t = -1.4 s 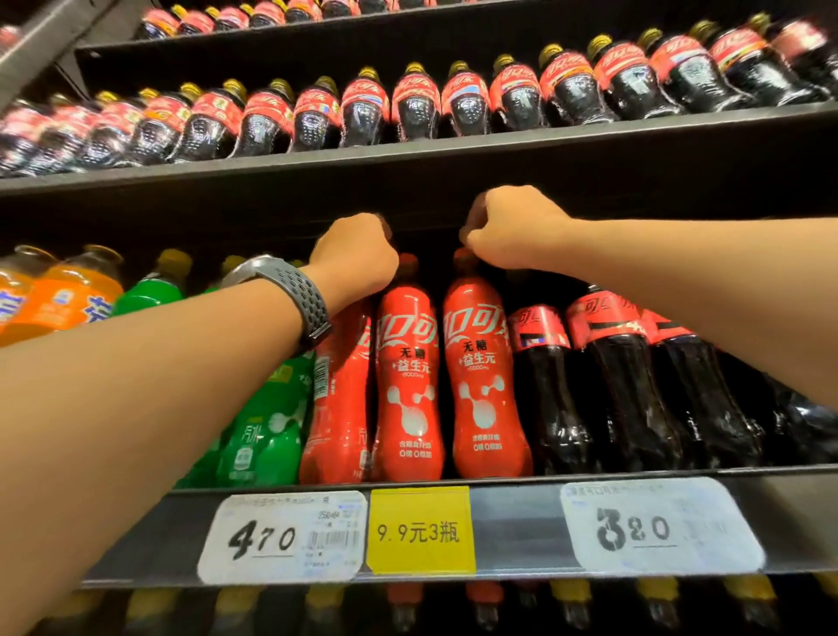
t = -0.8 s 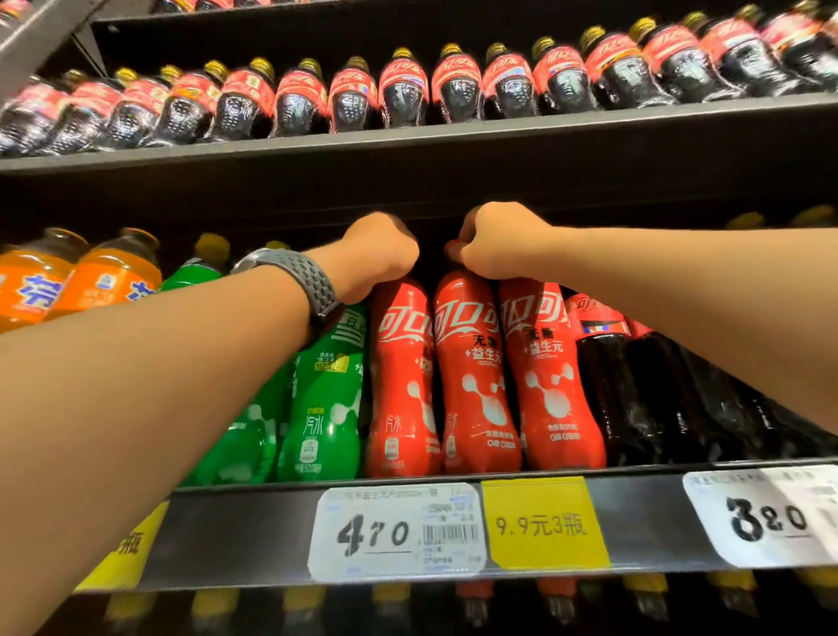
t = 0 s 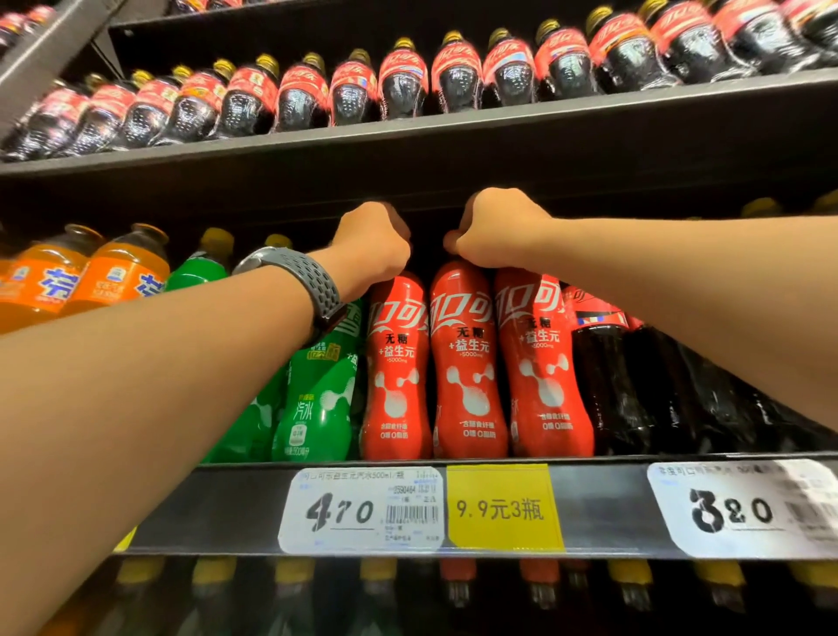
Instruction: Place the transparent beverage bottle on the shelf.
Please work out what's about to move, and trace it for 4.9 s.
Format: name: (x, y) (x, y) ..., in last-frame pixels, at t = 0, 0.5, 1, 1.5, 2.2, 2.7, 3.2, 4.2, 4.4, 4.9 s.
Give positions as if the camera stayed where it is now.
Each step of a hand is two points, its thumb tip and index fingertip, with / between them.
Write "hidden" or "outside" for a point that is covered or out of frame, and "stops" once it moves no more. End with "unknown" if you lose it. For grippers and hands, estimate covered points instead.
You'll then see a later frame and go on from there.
red Coca-Cola bottle: (397, 361) (330, 368) (158, 338) stops
red Coca-Cola bottle: (466, 354) (31, 328) stops
green Sprite bottle: (322, 374) (315, 362) (323, 361) (333, 358) (316, 361) (300, 366) stops
green Sprite bottle: (251, 420) (251, 420) (271, 361) (285, 358) (291, 358) (278, 362) (250, 360) stops
green Sprite bottle: (199, 273) (199, 273) (199, 273) (199, 273) (187, 361) (176, 361) (181, 360) (171, 356) stops
orange Fanta bottle: (120, 278) (120, 278) (120, 278) (120, 278) (120, 278) (120, 278) (107, 360) (145, 351) (132, 359) (118, 357)
orange Fanta bottle: (42, 282) (42, 282) (42, 282) (42, 282) (42, 282) (42, 282) (42, 282) outside outside outside
left hand: (403, 243)/(407, 230) (336, 222)/(354, 218) (288, 243)/(301, 235) (293, 235)/(303, 225) (247, 233)/(237, 217) (204, 235)/(214, 235) (178, 242)/(170, 220) (101, 234)/(100, 209) (102, 243)/(98, 207) (89, 238)/(89, 222)
right hand: (443, 240)/(466, 228) (377, 223)/(385, 214) (333, 245)/(342, 239) (321, 239)/(358, 232) (297, 219)/(331, 208) (204, 243)/(226, 225) (188, 254)/(225, 231) (123, 217)/(173, 197) (57, 245)/(121, 208) (66, 260)/(132, 222)

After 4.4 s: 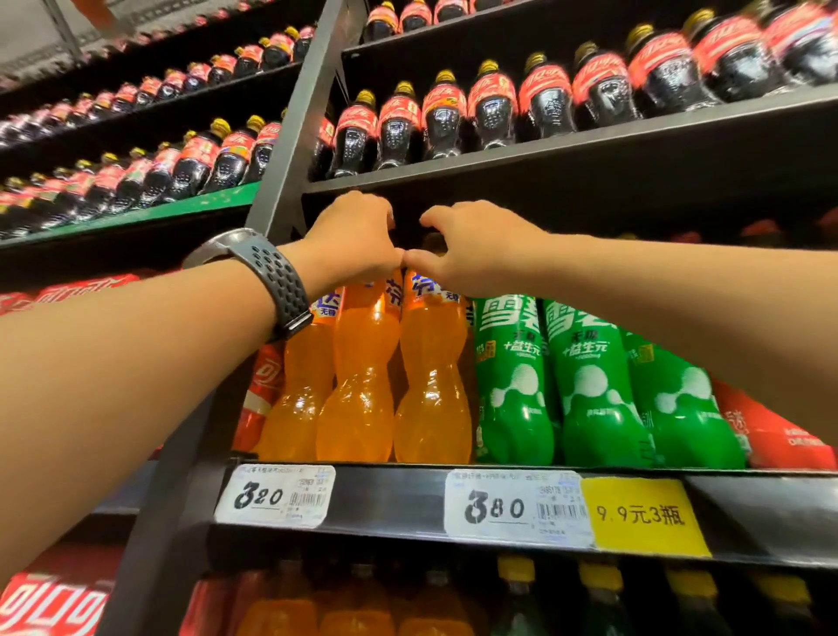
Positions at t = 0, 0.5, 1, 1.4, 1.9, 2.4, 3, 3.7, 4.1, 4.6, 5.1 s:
orange Fanta bottle: (433, 361) (435, 359) (424, 354) (361, 322) (361, 322) (386, 339) (396, 350) (416, 346) (424, 347) (422, 344) (435, 346)
orange Fanta bottle: (364, 361) (359, 360) (325, 344) (325, 344) (333, 333) (349, 338) (341, 345) (360, 348) (365, 350) (373, 354) (373, 354)
orange Fanta bottle: (304, 374) (304, 374) (311, 384) (307, 351) (307, 351) (307, 351) (307, 351) (307, 351) (307, 351) (305, 349) (300, 349)
left hand: (407, 251)/(390, 218) (401, 247)/(384, 232) (379, 262)/(379, 241) (359, 458)/(340, 356) (349, 427)/(325, 353) (366, 469)/(377, 405) (377, 543)/(366, 398) (376, 489)/(394, 435) (375, 461)/(400, 418) (336, 424)/(358, 381) (364, 452)/(395, 387)
right hand: (401, 253)/(423, 217) (400, 268)/(431, 230) (390, 260)/(420, 223) (330, 393)/(333, 349) (350, 439)/(330, 371) (388, 483)/(423, 429) outside/(489, 556) (382, 474)/(410, 449) (396, 486)/(415, 467) (374, 410)/(397, 365) (393, 429)/(424, 378)

